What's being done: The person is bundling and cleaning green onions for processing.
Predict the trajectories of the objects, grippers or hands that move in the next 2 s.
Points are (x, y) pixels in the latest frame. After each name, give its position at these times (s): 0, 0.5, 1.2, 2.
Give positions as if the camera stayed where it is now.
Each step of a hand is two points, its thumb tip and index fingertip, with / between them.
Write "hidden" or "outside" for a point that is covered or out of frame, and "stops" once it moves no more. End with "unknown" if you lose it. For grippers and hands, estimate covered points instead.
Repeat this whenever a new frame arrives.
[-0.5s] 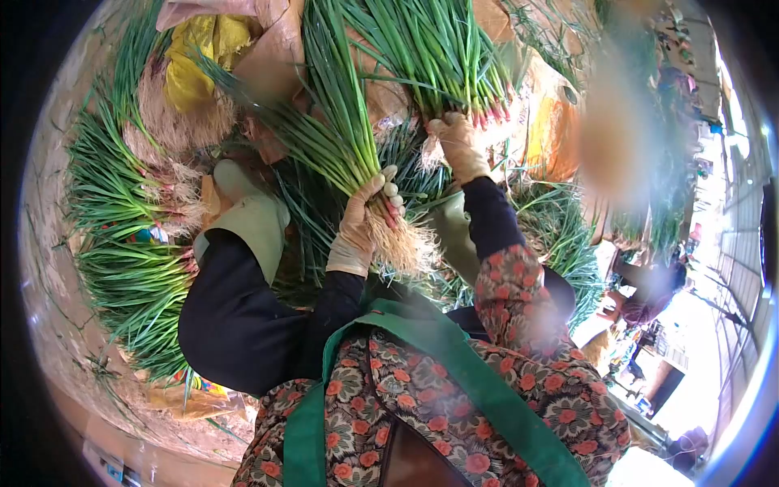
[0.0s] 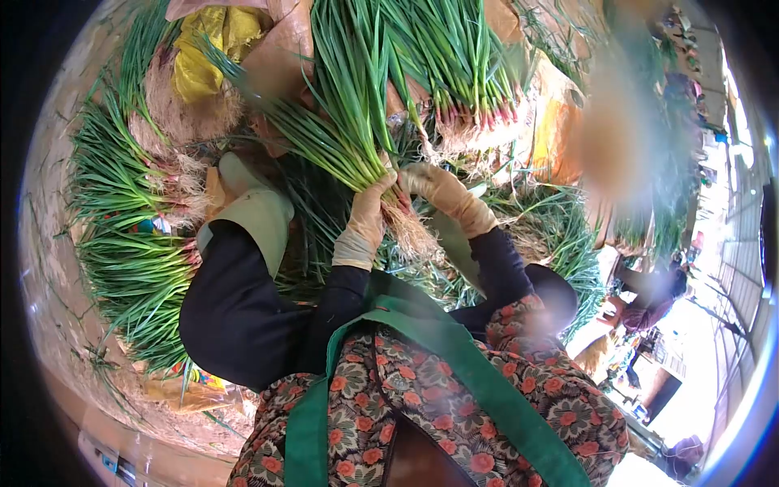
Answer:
left hand: (392, 174)/(397, 179) (394, 175)/(399, 176) (388, 173)/(396, 181) (374, 169)/(392, 156)
right hand: (409, 176)/(403, 173) (398, 150)/(398, 149) (408, 132)/(398, 134) (402, 160)/(399, 158)

